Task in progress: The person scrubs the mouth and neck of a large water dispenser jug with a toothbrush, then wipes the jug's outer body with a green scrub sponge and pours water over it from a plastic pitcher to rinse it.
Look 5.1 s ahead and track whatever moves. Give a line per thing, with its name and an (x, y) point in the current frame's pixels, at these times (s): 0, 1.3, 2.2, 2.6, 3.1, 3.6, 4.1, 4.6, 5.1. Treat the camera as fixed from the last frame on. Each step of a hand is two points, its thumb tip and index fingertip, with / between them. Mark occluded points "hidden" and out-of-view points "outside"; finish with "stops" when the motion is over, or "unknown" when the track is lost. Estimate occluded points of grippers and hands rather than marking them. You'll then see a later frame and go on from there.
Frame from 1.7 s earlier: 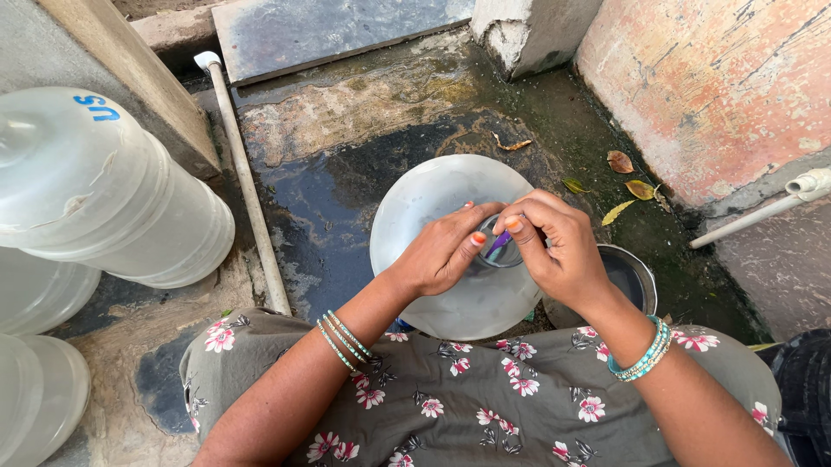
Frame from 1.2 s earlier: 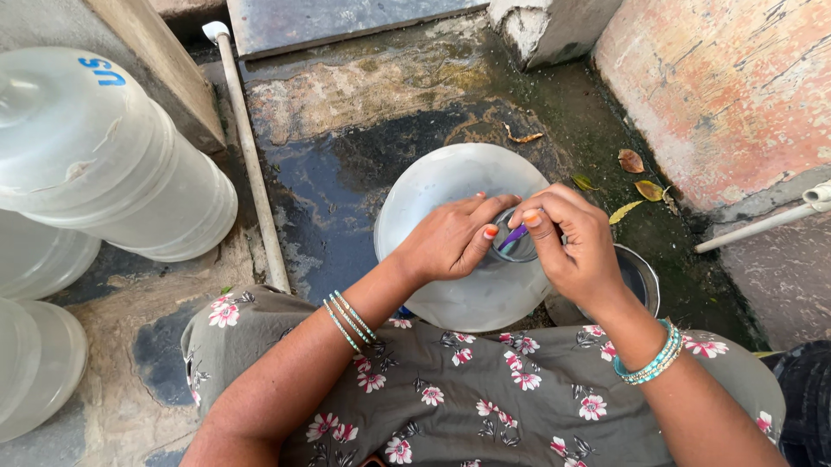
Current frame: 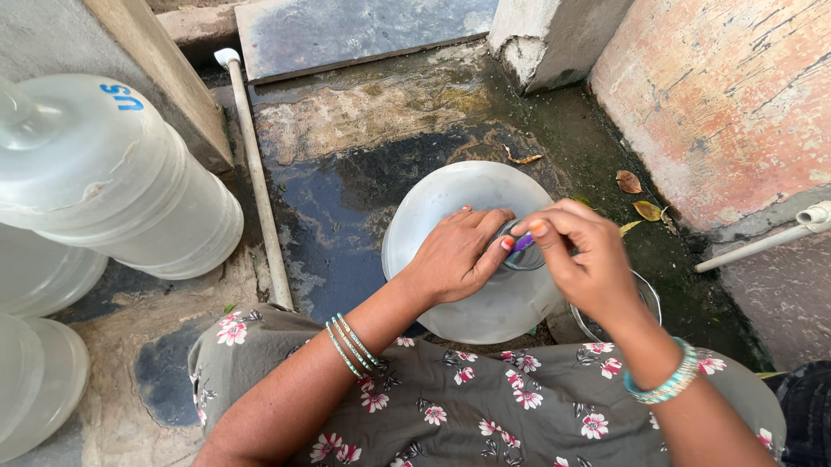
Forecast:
large translucent water jug: (474, 253) (474, 248) (480, 260) (482, 261) (477, 257) (468, 254) (447, 256) (456, 261) (450, 254)
purple toothbrush: (522, 243) (536, 232) (528, 247) (540, 249) (568, 257) (500, 253) (502, 243) (496, 256) (520, 249)
left hand: (508, 239)/(510, 218) (516, 261)/(500, 207) (517, 285)/(513, 234) (513, 288)/(509, 231) (507, 277)/(503, 228) (507, 287)/(496, 213) (482, 285)/(498, 223) (507, 297)/(508, 243) (502, 276)/(501, 227)
right hand: (532, 222)/(522, 228) (565, 208)/(544, 216) (541, 221)/(532, 231) (563, 222)/(548, 232) (633, 232)/(599, 239) (514, 234)/(505, 239) (511, 247)/(507, 237) (510, 239)/(498, 239) (552, 234)/(535, 234)

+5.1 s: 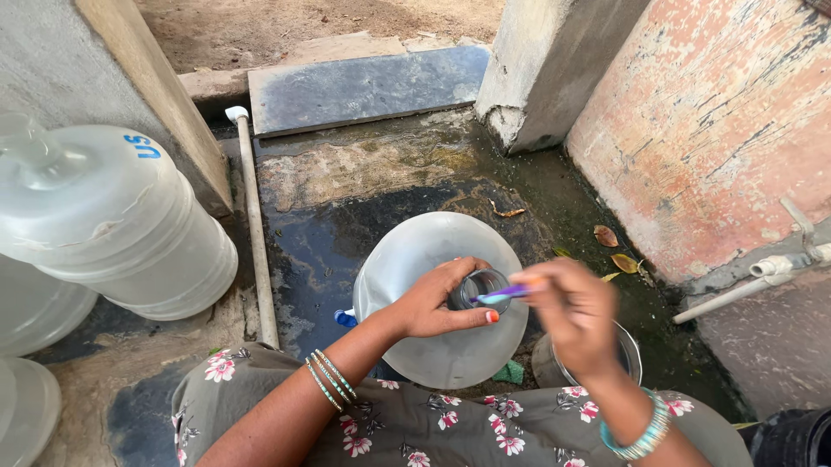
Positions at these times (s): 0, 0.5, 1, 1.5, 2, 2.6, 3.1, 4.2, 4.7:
large translucent water jug: (441, 300) (446, 299) (444, 297) (444, 299) (446, 297) (447, 298) (453, 301) (466, 261) (460, 236)
purple toothbrush: (506, 294) (545, 307) (527, 294) (496, 292) (513, 292) (514, 293) (558, 315) (626, 340) (593, 322)
left hand: (491, 321)/(490, 274) (493, 322)/(491, 275) (492, 320)/(490, 273) (498, 325)/(494, 279) (494, 321)/(494, 275) (488, 319)/(491, 276) (492, 326)/(501, 290) (507, 262)/(518, 221) (494, 216)/(493, 191)
right hand: (535, 281)/(520, 280) (605, 295)/(577, 293) (584, 272)/(559, 275) (511, 271)/(498, 278) (554, 275)/(531, 278) (559, 273)/(533, 279) (639, 299)/(602, 303) (642, 308)/(634, 313) (559, 321)/(558, 319)

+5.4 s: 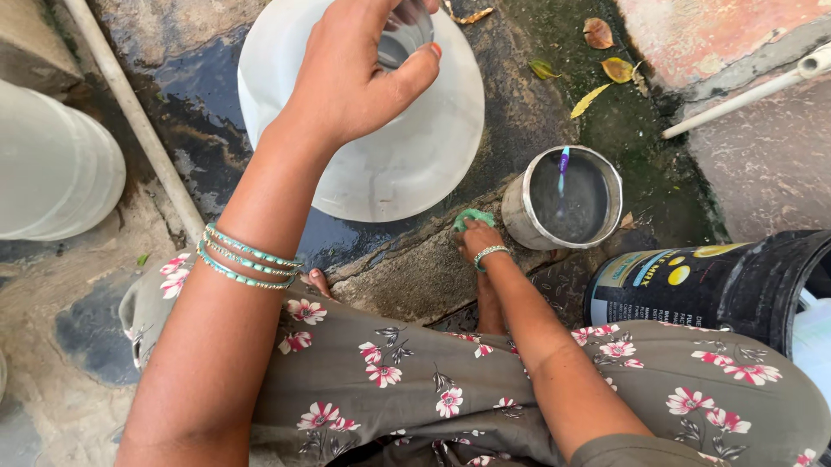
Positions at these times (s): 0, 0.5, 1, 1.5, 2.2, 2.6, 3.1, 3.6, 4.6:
large translucent water jug: (362, 106) (362, 100) (359, 105) (360, 103) (335, 131) (295, 141) (227, 131) (227, 162) (350, 119)
green scrub sponge: (473, 219) (540, 153) (552, 200) (558, 190) (590, 187) (505, 91) (268, 139) (334, 83) (431, 21)
left hand: (421, 56)/(420, 17) (431, 53)/(428, 9) (437, 57)/(432, 14) (435, 55)/(429, 12) (408, 95)/(396, 48) (333, 94)/(323, 61) (238, 87)/(219, 59) (239, 141)/(224, 91) (243, 255)/(247, 240)
right hand: (455, 243)/(448, 229) (569, 144)/(571, 126) (553, 194)/(554, 184) (552, 173)/(546, 158) (622, 157)/(595, 174) (519, 58)/(517, 53) (269, 200)/(284, 163) (360, 69)/(353, 41) (403, 55)/(404, 36)

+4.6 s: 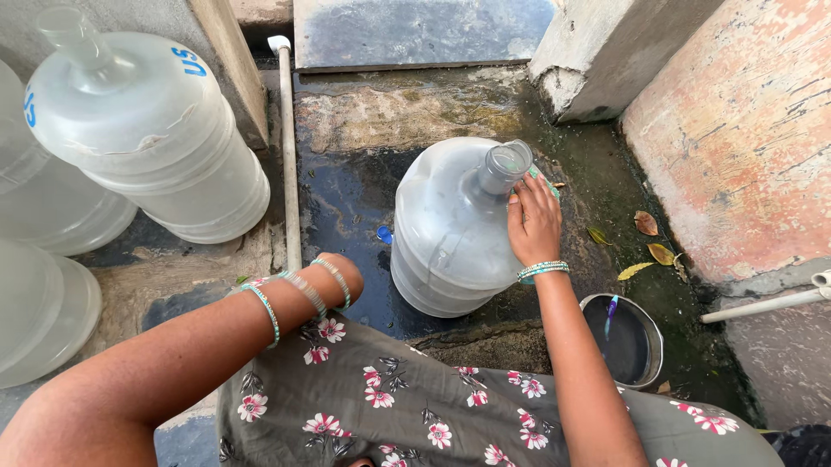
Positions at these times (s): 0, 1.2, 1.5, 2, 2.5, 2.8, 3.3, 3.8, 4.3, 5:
large translucent water jug: (460, 227) (468, 223) (462, 230) (431, 213) (398, 215) (386, 211) (388, 214) (381, 203) (383, 202) (405, 206)
green scrub sponge: (543, 183) (538, 181) (535, 184) (427, 230) (433, 160) (424, 204) (481, 209) (458, 195) (468, 196) (502, 268)
left hand: (336, 301)/(341, 292) (368, 288)/(347, 269) (519, 165)/(497, 123) (438, 155)/(425, 151) (405, 164)/(401, 160) (384, 149)/(380, 144) (375, 145)/(371, 138) (351, 124)/(345, 121) (342, 135)/(338, 132) (373, 133)/(379, 130)
right hand: (513, 198)/(514, 187) (511, 196)/(511, 183) (503, 201)/(505, 182) (409, 258)/(406, 226) (430, 150)/(425, 138) (397, 229)/(391, 190) (486, 198)/(472, 179) (459, 212)/(466, 181) (477, 195)/(464, 179) (496, 252)/(487, 264)

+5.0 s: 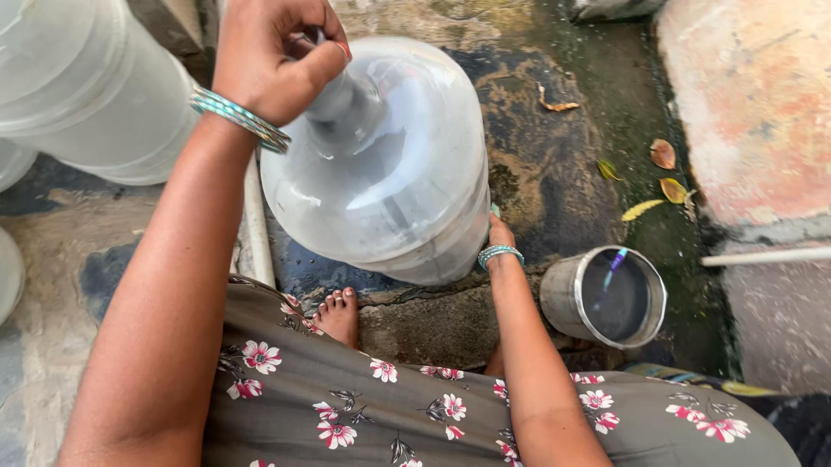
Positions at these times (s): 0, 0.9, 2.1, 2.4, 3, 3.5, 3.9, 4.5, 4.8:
large translucent water jug: (379, 160) (426, 176) (408, 162) (410, 168) (410, 156) (411, 156) (413, 158) (421, 154) (421, 157)
green scrub sponge: (495, 211) (640, 241) (515, 179) (534, 227) (530, 243) (482, 165) (538, 226) (446, 170) (533, 188)
left hand: (326, 49)/(336, 44) (331, 56)/(347, 57) (306, 30)/(318, 40) (307, 29)/(317, 40) (305, 18)/(313, 20) (297, 18)/(308, 19) (319, 34)/(313, 32) (326, 41)/(315, 26) (344, 49)/(329, 34)
right hand: (490, 194)/(478, 205) (636, 233)/(643, 242) (524, 181)/(522, 162) (576, 214)/(534, 218) (556, 213)/(529, 211) (492, 215)/(489, 154) (531, 222)/(547, 202) (426, 223)/(445, 169) (536, 198)/(543, 170)

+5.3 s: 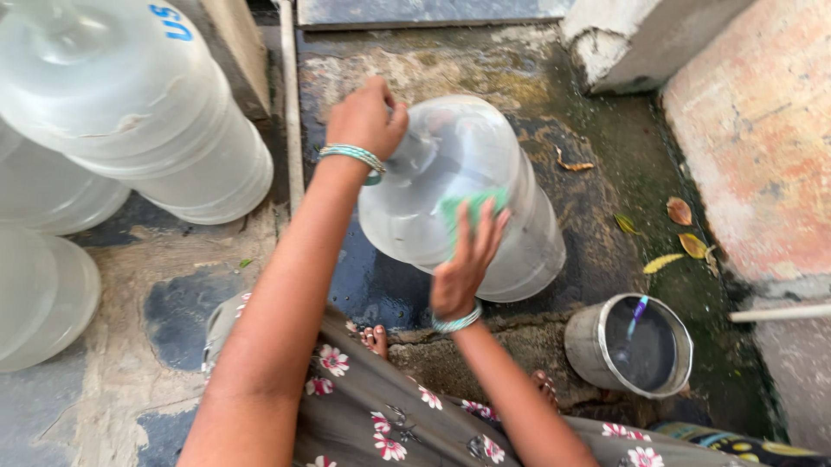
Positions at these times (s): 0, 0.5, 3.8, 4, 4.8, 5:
large translucent water jug: (461, 198) (466, 208) (450, 206) (469, 219) (469, 231) (468, 231)
green scrub sponge: (473, 214) (513, 161) (494, 176) (496, 184) (484, 197) (487, 197)
left hand: (402, 104)/(387, 104) (445, 144)/(427, 113) (412, 117)/(386, 115) (456, 149)/(425, 114) outside outside
right hand: (443, 271)/(465, 209) (523, 186)/(511, 145) (433, 221)/(482, 157) (415, 235)/(470, 161) (414, 246)/(466, 180) (418, 247)/(470, 180)

